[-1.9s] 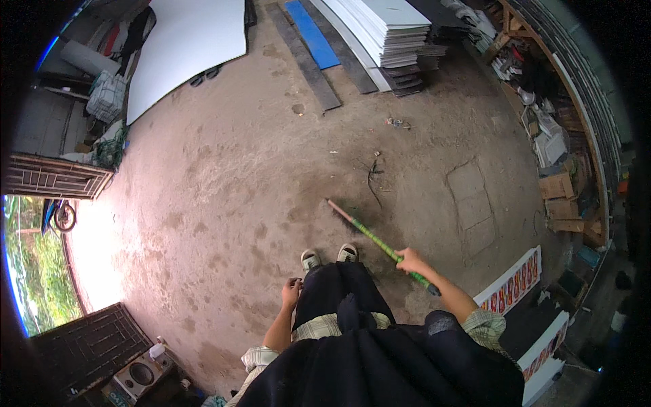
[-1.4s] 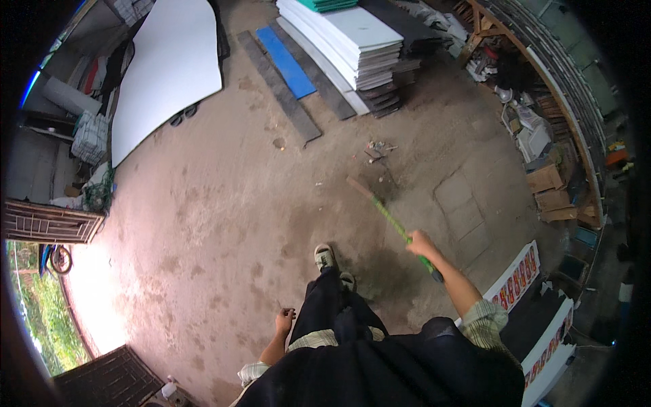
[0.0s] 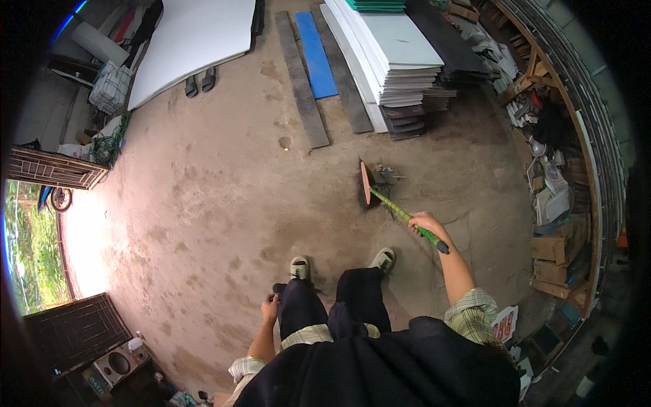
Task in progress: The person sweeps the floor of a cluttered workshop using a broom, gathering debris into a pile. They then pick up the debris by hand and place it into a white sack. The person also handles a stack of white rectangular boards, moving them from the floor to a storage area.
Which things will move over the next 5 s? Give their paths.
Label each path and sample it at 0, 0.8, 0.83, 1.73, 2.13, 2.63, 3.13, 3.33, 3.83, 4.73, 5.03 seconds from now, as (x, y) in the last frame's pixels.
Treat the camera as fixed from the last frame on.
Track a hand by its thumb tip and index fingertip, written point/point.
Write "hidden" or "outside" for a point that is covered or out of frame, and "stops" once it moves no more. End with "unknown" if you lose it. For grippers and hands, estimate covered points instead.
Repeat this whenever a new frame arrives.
broom with green handle: (393, 207) (412, 193) (411, 195) (445, 150) (458, 108) (458, 94) (432, 115) (429, 111) (431, 130) stops
left hand: (277, 295)/(277, 294) (324, 280)/(324, 281) (323, 279)/(324, 279) (377, 152)/(375, 152) (483, 89)/(481, 83) (488, 75)/(483, 69) (446, 79)/(443, 75) (442, 74)/(438, 68) (417, 110)/(411, 107) (430, 222)/(425, 221) (418, 220)/(413, 219)
right hand: (411, 227)/(408, 218) (448, 217)/(443, 204) (449, 217)/(443, 204) (497, 123)/(491, 131) (505, 86)/(502, 82) (488, 69)/(490, 64) (444, 77)/(446, 75) (441, 75)/(441, 69) (454, 112)/(451, 108) (471, 167)/(466, 158) (447, 182)/(443, 169)

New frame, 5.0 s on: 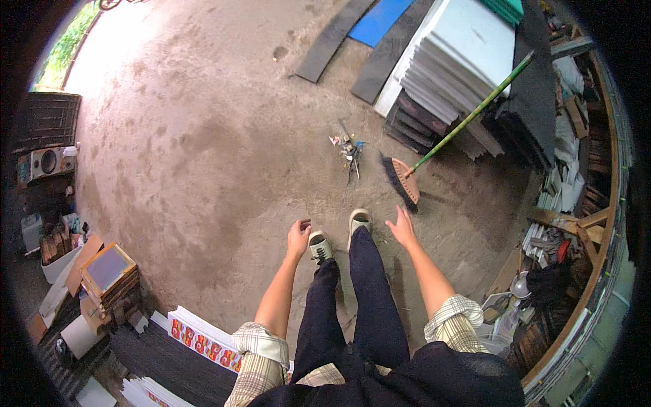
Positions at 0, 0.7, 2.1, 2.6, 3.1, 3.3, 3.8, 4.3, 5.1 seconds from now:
bunch of debris scraps: (348, 152) (348, 152) (352, 158) (346, 151) (347, 153) (361, 152) stops
left hand: (310, 227)/(308, 220) (336, 156)/(331, 138) (344, 164)/(348, 146) (335, 150)/(337, 134) (335, 147)/(337, 136) (339, 145)/(340, 133) (343, 156)/(353, 145) (351, 151)/(355, 146) (356, 147)/(355, 144)
right hand: (387, 222)/(398, 204) (352, 174)/(363, 152) (360, 172)/(356, 155) (355, 159)/(348, 147) (351, 158)/(349, 153) (363, 153)/(364, 146) (365, 156)/(365, 146) (363, 159)/(361, 153) (361, 150)/(363, 145)

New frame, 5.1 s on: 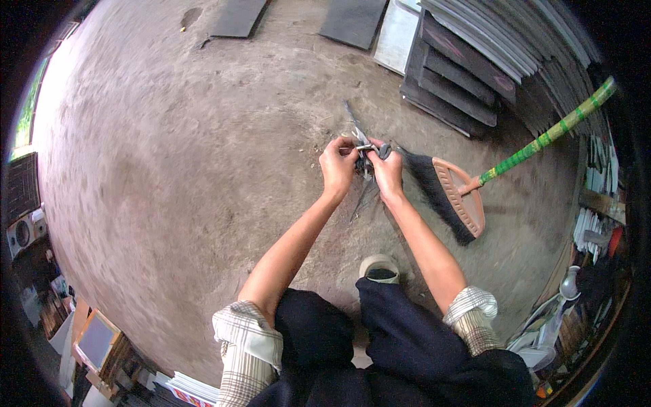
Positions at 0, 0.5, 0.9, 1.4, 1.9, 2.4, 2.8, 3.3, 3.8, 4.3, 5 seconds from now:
bunch of debris scraps: (364, 155) (381, 184) hidden hidden hidden hidden hidden hidden hidden hidden hidden
left hand: (355, 149)/(352, 143) (348, 199)/(345, 170) unknown
right hand: (367, 152)/(368, 141) (401, 187)/(390, 143) unknown

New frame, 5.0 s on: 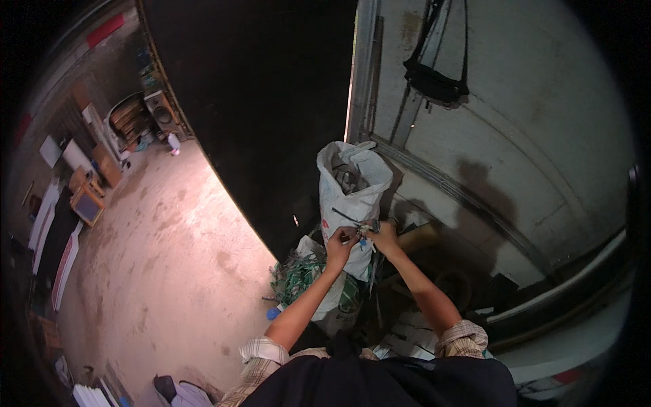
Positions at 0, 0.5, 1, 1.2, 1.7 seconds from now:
bunch of debris scraps: (363, 229) (361, 192) (356, 177) (356, 180) hidden
left hand: (357, 237)/(354, 232) (361, 197)/(356, 192) (353, 175)/(352, 178) (360, 184)/(355, 183) (345, 213)/(341, 205)
right hand: (366, 233)/(365, 225) (365, 192)/(370, 185) (361, 175)/(365, 174) (359, 187)/(365, 181) (369, 173)/(365, 167)

